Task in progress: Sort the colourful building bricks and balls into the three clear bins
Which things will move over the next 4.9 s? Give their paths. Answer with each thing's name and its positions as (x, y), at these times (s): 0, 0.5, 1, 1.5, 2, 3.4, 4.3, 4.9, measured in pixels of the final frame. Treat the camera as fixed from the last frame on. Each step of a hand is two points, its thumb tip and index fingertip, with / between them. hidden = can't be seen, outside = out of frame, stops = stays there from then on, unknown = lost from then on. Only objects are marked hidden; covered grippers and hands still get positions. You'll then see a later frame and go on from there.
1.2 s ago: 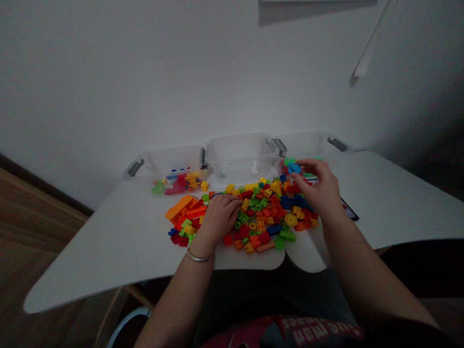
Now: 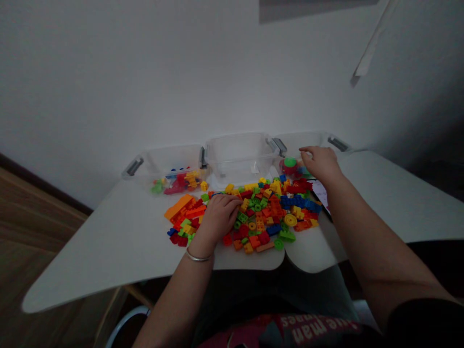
slim orange toy piece: hidden (278, 204) (278, 207) (276, 202) (262, 204) (170, 158) (192, 176) (192, 176)
left hand: (238, 208)/(243, 204) (239, 207)/(245, 203) (238, 207)/(242, 203) (238, 207)/(243, 204) (238, 207)/(242, 200) (167, 166)/(157, 161) (197, 174)/(195, 163) (225, 196)/(226, 181)
right hand: (303, 153)/(300, 151) (273, 206)/(272, 197) (274, 214)/(277, 206) (278, 206)/(279, 208) (271, 213)/(266, 212) (280, 216)/(279, 217) (279, 217)/(276, 218) (277, 211)/(275, 213)

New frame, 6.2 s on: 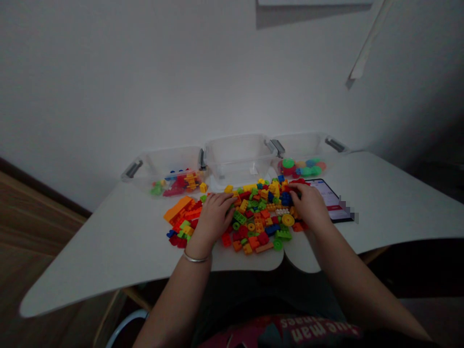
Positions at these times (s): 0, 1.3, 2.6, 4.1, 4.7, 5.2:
flat red toy piece: (296, 187) (263, 206) (172, 166) (175, 184) stops
dark blue toy piece: (286, 199) (286, 199) (286, 199) (288, 200) (279, 203) (263, 215)
left hand: (233, 208)/(238, 200) (237, 208)/(241, 198) (169, 172)/(163, 164) (233, 201)/(233, 188) (253, 221)/(257, 206) (264, 224)/(266, 206)
right hand: (291, 191)/(287, 187) (265, 222)/(260, 223) (289, 204)/(288, 196) (290, 204)/(286, 195) (283, 208)/(279, 199) (273, 220)/(266, 215)

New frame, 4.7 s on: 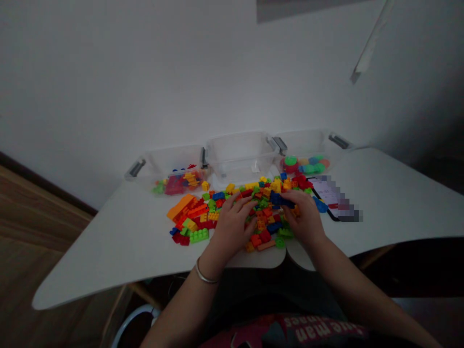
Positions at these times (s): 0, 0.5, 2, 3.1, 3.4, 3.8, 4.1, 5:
dark blue toy piece: (280, 200) (264, 213) (234, 188) hidden hidden hidden hidden hidden
left hand: (254, 218)/(258, 203) (265, 221)/(266, 203) (227, 192)/(220, 186) (195, 171)/(189, 172) (196, 173)/(189, 165) (221, 196)/(219, 191) (229, 214)/(229, 207) (233, 211)/(232, 206)
right hand: (284, 205)/(280, 197) (273, 218)/(266, 212) (279, 215)/(275, 204) (281, 213)/(272, 210) (280, 213)/(272, 211) (280, 213)/(273, 211) (280, 214)/(273, 212) (277, 215)/(270, 216)

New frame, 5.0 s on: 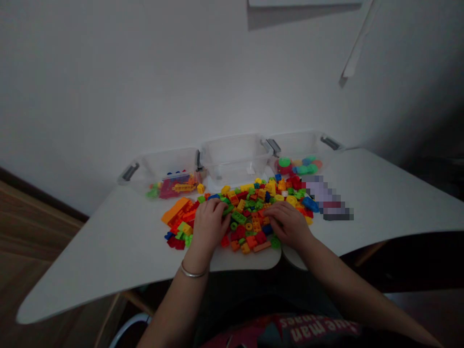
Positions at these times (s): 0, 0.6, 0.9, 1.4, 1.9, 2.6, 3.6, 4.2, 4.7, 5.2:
red studded toy piece: (294, 183) (294, 183) (293, 181) (291, 182) (293, 178) (249, 212) (242, 219) (170, 174) (182, 171) (175, 182)
left hand: (227, 214)/(226, 209) (226, 214)/(228, 209) (227, 214)/(229, 208) (225, 213)/(228, 209) (224, 214)/(227, 209) (223, 212)/(225, 206) (248, 230)/(245, 211) (176, 179)/(159, 166) (181, 173)/(189, 165) (194, 174)/(188, 159)
right hand: (270, 217)/(263, 218) (301, 185)/(303, 180) (294, 184)/(299, 185) (291, 186)/(296, 189) (298, 180)/(299, 179) (260, 219)/(259, 220) (260, 223)/(256, 223) (265, 222)/(261, 216) stops

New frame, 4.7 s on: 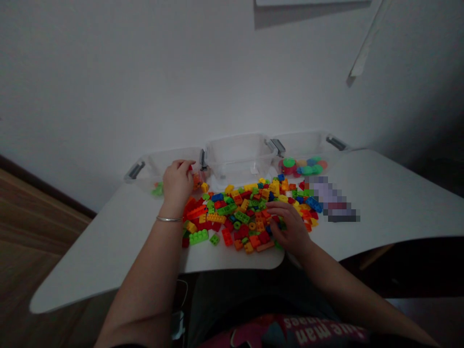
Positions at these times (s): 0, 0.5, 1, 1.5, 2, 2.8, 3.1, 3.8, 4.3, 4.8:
red studded toy piece: (189, 169) (181, 180) stops
large orange block: (180, 208) (180, 208) (180, 208) (180, 208) (184, 203) (185, 204) (193, 197) (261, 209) (254, 210) (275, 186)
left hand: (188, 171)/(195, 164) (200, 172)/(195, 157) (239, 215)/(240, 198) (229, 209)/(231, 197) (187, 206)/(182, 200) (184, 208)/(181, 203) (191, 203)/(191, 198) (253, 219)/(257, 218) (247, 215)/(249, 201) (231, 208)/(233, 201)
right hand: (272, 220)/(266, 213) (272, 219)/(265, 212) (270, 217)/(264, 210) (268, 213)/(264, 212) (271, 215)/(265, 215) (266, 219)/(262, 219) (267, 218)/(261, 218) (266, 215)/(267, 196) (263, 218)/(263, 201) (275, 172)/(280, 164)

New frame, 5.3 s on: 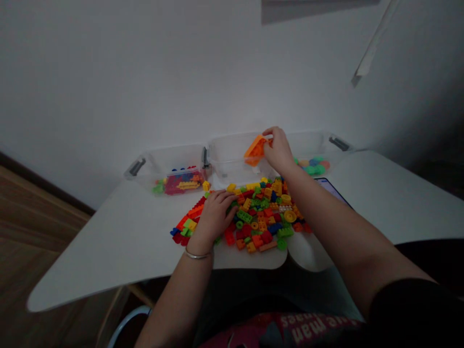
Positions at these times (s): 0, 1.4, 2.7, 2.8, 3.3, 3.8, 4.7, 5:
round yellow brick: (290, 217) (290, 217) (290, 217) (290, 217) (290, 217) (294, 213) (267, 210) (259, 206)
left hand: (236, 207)/(239, 198) (240, 205)/(242, 197) (240, 205)/(242, 196) (240, 206)/(242, 196) (240, 206)/(241, 197) (240, 206)/(242, 197) (262, 214)/(266, 205) (256, 210)/(256, 206)
right hand: (269, 144)/(262, 136) (255, 199)/(249, 194) (255, 191)/(253, 192) (261, 188)/(259, 189) (290, 189)/(287, 186) (291, 199)/(290, 195) (268, 213)/(266, 209) (277, 208)/(273, 204)

